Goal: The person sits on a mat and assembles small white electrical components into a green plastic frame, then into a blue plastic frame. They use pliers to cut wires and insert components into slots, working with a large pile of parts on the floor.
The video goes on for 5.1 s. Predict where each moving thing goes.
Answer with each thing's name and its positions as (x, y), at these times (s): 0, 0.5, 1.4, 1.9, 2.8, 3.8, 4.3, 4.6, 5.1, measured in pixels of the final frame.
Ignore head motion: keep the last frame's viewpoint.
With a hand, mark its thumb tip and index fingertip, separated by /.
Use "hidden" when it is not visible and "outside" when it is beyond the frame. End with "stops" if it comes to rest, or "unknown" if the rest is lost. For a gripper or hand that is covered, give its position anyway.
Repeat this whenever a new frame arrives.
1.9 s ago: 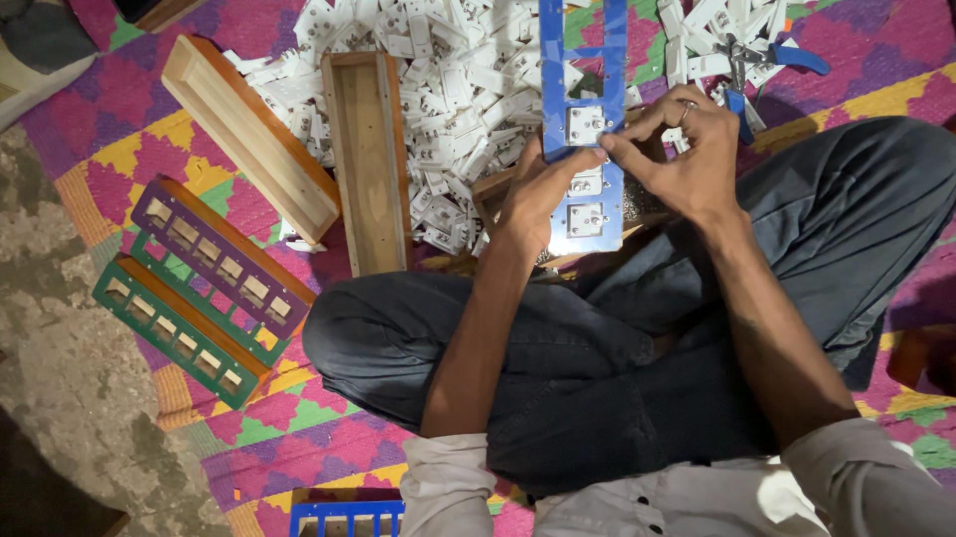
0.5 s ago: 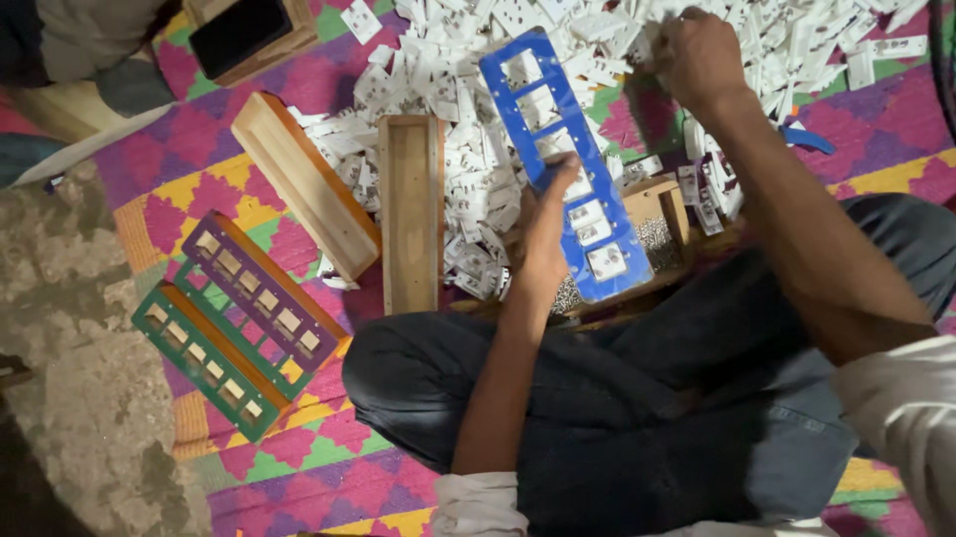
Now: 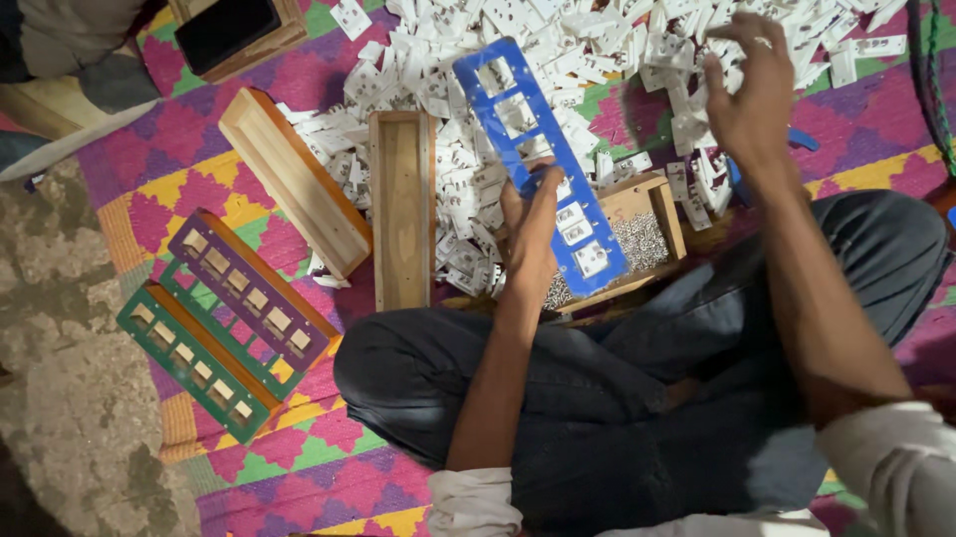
blue plastic switchboard frame: (539, 167) (567, 168) (583, 158) (586, 166) (613, 182) (589, 179) (579, 178) (577, 177) (563, 184)
white square socket: hidden (670, 115) (584, 158) (588, 164) (614, 180) (590, 175) (580, 175) (578, 174) (565, 180)
left hand: (559, 173)/(552, 165) (584, 176)/(575, 166) (598, 183)/(588, 160) (602, 188)/(593, 166) (624, 203)/(615, 181) (599, 197)/(586, 166) (589, 194)/(577, 169) (587, 194)/(573, 168) (574, 193)/(561, 169)
right hand: (708, 70)/(713, 47) (669, 131)/(678, 97) (580, 292)/(568, 280) (598, 247)/(588, 225) (638, 182)/(626, 193) (888, 406)/(900, 393) (874, 401)/(892, 394) (892, 401)/(903, 389) (677, 279)/(674, 259)

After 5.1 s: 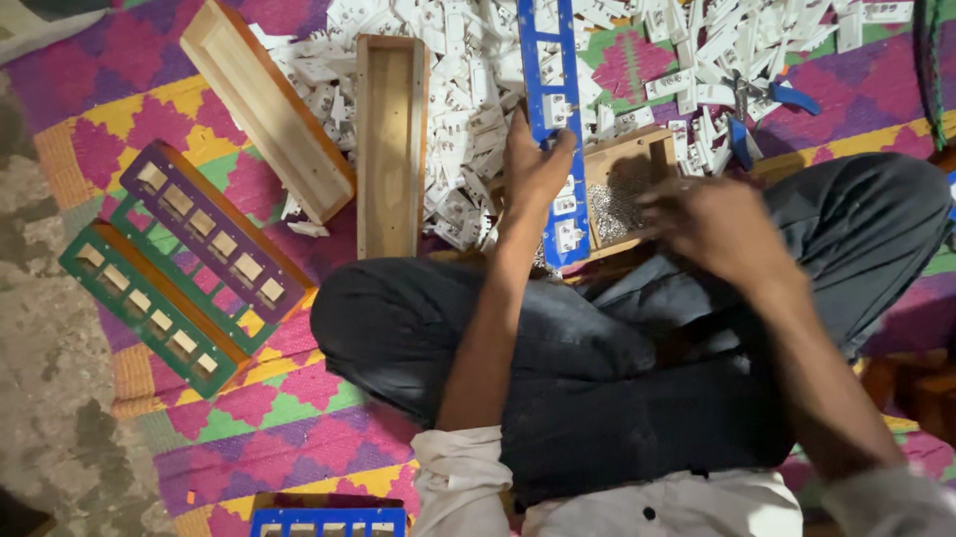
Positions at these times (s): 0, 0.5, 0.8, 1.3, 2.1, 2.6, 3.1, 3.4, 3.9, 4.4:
blue plastic switchboard frame: (556, 116) (570, 120) (583, 113) (594, 114) (687, 154) (555, 142) (583, 141) (586, 137) (571, 140) (555, 127)
white square socket: (559, 112) (569, 105) (585, 108) (594, 111) (568, 117) (553, 120) (585, 130) (585, 128) (572, 120) (548, 100)
left hand: (567, 127)/(554, 100) (581, 128)/(566, 96) (595, 131)/(589, 104) (596, 135)/(594, 104) (655, 164)/(684, 114) (571, 140)/(556, 108) (595, 151)/(591, 119) (595, 151)/(586, 114) (587, 144)/(574, 118) (563, 116)/(581, 89)
right hand: (669, 218)/(667, 198) (632, 207)/(624, 189) (632, 119)/(626, 114) (620, 116)/(618, 109) (676, 112)/(630, 110) (655, 168)/(652, 149) (617, 134)/(613, 122) (612, 133)/(614, 114) (677, 89)/(648, 152) (681, 29)/(684, 63)

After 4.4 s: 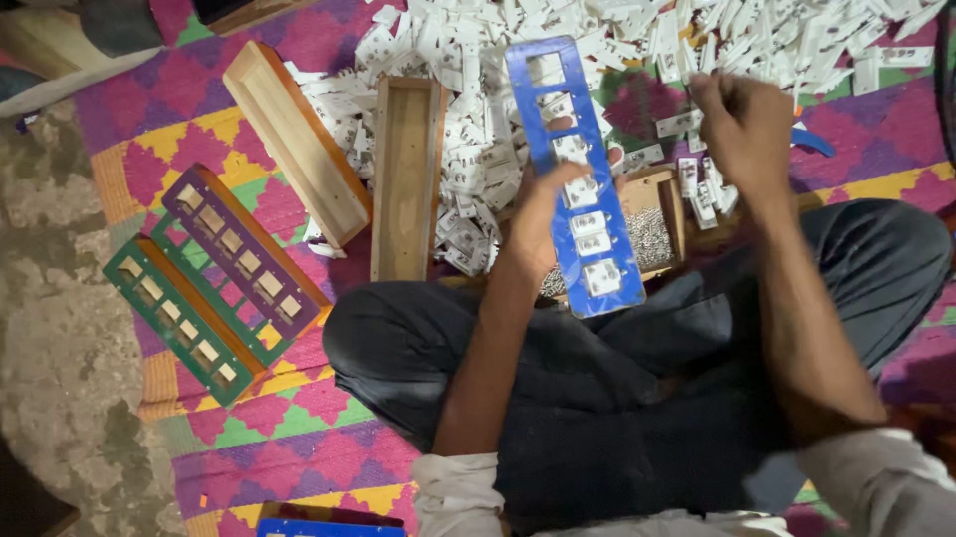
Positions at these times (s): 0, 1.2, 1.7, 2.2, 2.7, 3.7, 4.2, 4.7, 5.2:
blue plastic switchboard frame: (575, 176) (604, 185) (605, 187) (615, 196) (618, 191) (602, 201) (580, 187) (583, 191) (606, 202)
white square socket: (569, 151) (605, 172) (608, 177) (620, 185) (624, 182) (608, 188) (581, 171) (586, 177) (613, 190)
white rectangular switch: hidden (618, 135) (619, 139) (633, 147) (637, 144) (616, 155) (582, 137) (587, 143) (621, 157)
left hand: (582, 166)/(601, 141) (565, 139)/(631, 143) (568, 143)/(631, 143) (583, 148)/(650, 154) (589, 148)/(647, 148) (583, 153)/(619, 163) (555, 144)/(576, 133) (557, 145)/(594, 151) (589, 155)/(622, 161)
right hand: (702, 88)/(705, 118) (610, 257)/(601, 239) (575, 277)/(569, 255) (655, 162)/(649, 162) (692, 151)/(666, 128) (651, 180)/(641, 173) (672, 176)/(674, 162) (631, 254)/(635, 241) (651, 169)/(644, 159)

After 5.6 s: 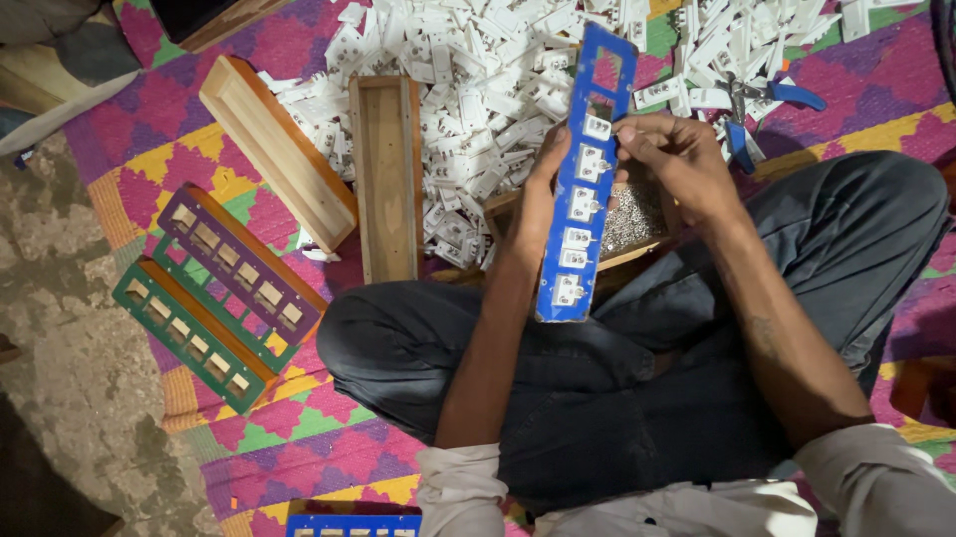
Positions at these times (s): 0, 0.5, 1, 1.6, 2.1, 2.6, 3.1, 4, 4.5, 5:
blue plastic switchboard frame: (586, 175) (581, 175) (571, 174) (554, 196) (574, 198) (572, 196) (581, 202) (564, 195) (582, 204) (580, 203)
white square socket: (590, 164) (584, 157) (573, 155) (557, 174) (579, 183) (573, 183) (587, 190) (567, 178) (589, 192) (587, 187)
white rectangular switch: (597, 128) (587, 121) (573, 118) (562, 138) (590, 147) (584, 144) (599, 153) (573, 141) (598, 158) (595, 151)
white rectangular switch: hidden hidden hidden (687, 71) (598, 125) (591, 123) (608, 131) (577, 120) (605, 139) (602, 131)
left hand: (560, 130)/(596, 124) (546, 126)/(598, 132) (530, 123)/(588, 120) (521, 131)/(580, 113) (554, 134)/(612, 129) (540, 133)/(605, 117) (558, 136)/(621, 128) (545, 132)/(593, 127) (586, 149)/(602, 134) (564, 140)/(611, 141)
right hand: (623, 140)/(616, 133) (603, 150)/(624, 130) (647, 107)/(660, 100) (710, 78)/(708, 70) (644, 154)/(640, 115) (580, 265)/(568, 238) (631, 163)/(624, 150) (617, 235)/(626, 220) (632, 151)/(624, 141) (626, 151)/(646, 159)

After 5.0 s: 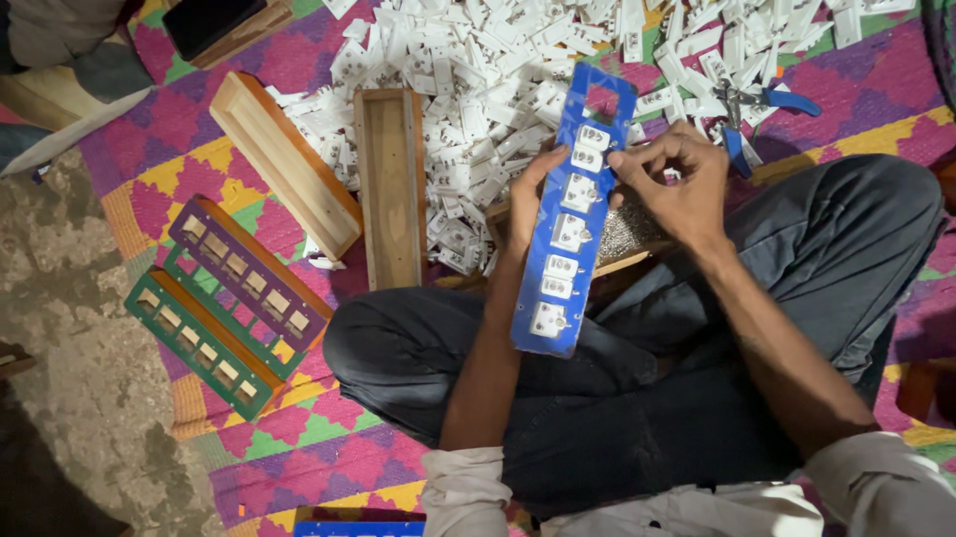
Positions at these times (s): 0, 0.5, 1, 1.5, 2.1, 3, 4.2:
blue plastic switchboard frame: (575, 209) (569, 206) (534, 221) (553, 212) (585, 220) (564, 207) (576, 219)
white square socket: (581, 192) (574, 187) (532, 189) (558, 190) (590, 207) (566, 191) (579, 207)
white rectangular switch: (587, 158) (579, 151) (530, 156) (564, 154) (608, 171) (576, 154) (592, 170)
white rectangular switch: (593, 139) (584, 133) (529, 139) (569, 134) (620, 151) (582, 133) (601, 149)
white square socket: hidden hidden hidden (670, 102) (638, 115) (594, 93) (616, 110)
left hand: (557, 148)/(602, 148) (547, 149)/(588, 144) (492, 147)/(531, 119) (524, 140)/(578, 126) (575, 142)/(635, 144) (533, 133)/(594, 114) (559, 146)/(624, 142)
right hand: (618, 157)/(638, 164) (599, 166)/(613, 146) (598, 24)/(600, 4) (672, 110)/(659, 98) (675, 138)/(684, 69) (574, 266)/(572, 255) (649, 126)/(635, 118)

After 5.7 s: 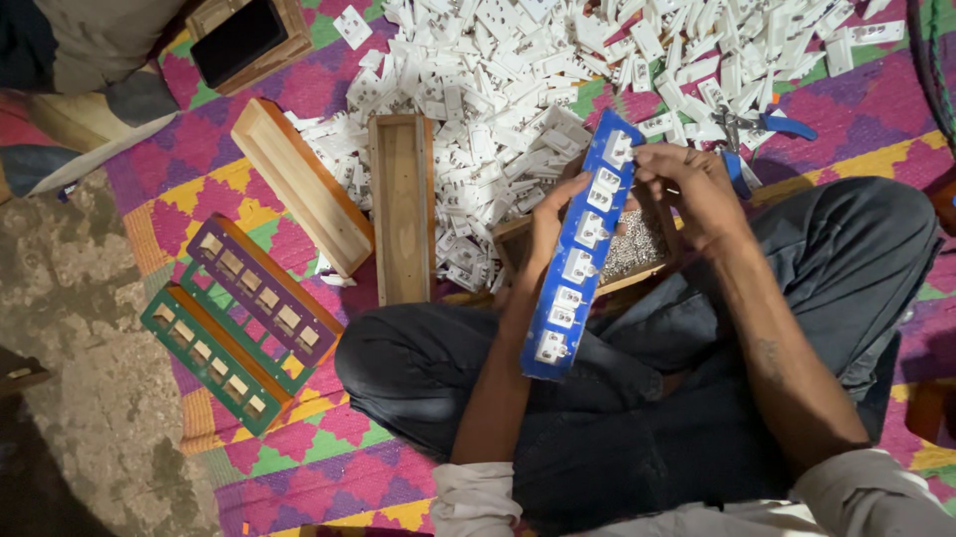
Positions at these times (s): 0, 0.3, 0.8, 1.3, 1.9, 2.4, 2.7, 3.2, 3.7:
blue plastic switchboard frame: (584, 246) (577, 247) (568, 246) (505, 81) (537, 100) (541, 98) (545, 95) (521, 105) (522, 108)
white square socket: (590, 230) (584, 226) (575, 225) (538, 112) (542, 132) (546, 131) (549, 127) (532, 136) (531, 138)
white rectangular switch: (600, 198) (592, 194) (584, 192) (565, 139) (549, 167) (554, 165) (556, 162) (543, 167) (543, 170)
white rectangular switch: (606, 180) (598, 176) (592, 176) (580, 153) (549, 185) (553, 182) hidden hidden hidden
white square socket: (617, 148) (608, 145) (602, 144) (604, 179) (564, 218) stops
left hand: (582, 176)/(617, 169) (561, 168)/(609, 170) (555, 168)/(605, 172) (515, 154)/(570, 142) (575, 164)/(558, 153) (579, 168)/(565, 153) (582, 166)/(569, 149) (566, 167)/(548, 157) (564, 167)/(544, 154)
right hand: (644, 164)/(635, 158) (624, 171)/(643, 172) (631, 171)/(639, 152) (633, 184)/(632, 180) (571, 264)/(568, 250) (598, 215)/(587, 215) (621, 182)/(611, 223) (619, 254)/(626, 240) (616, 263)/(634, 250)

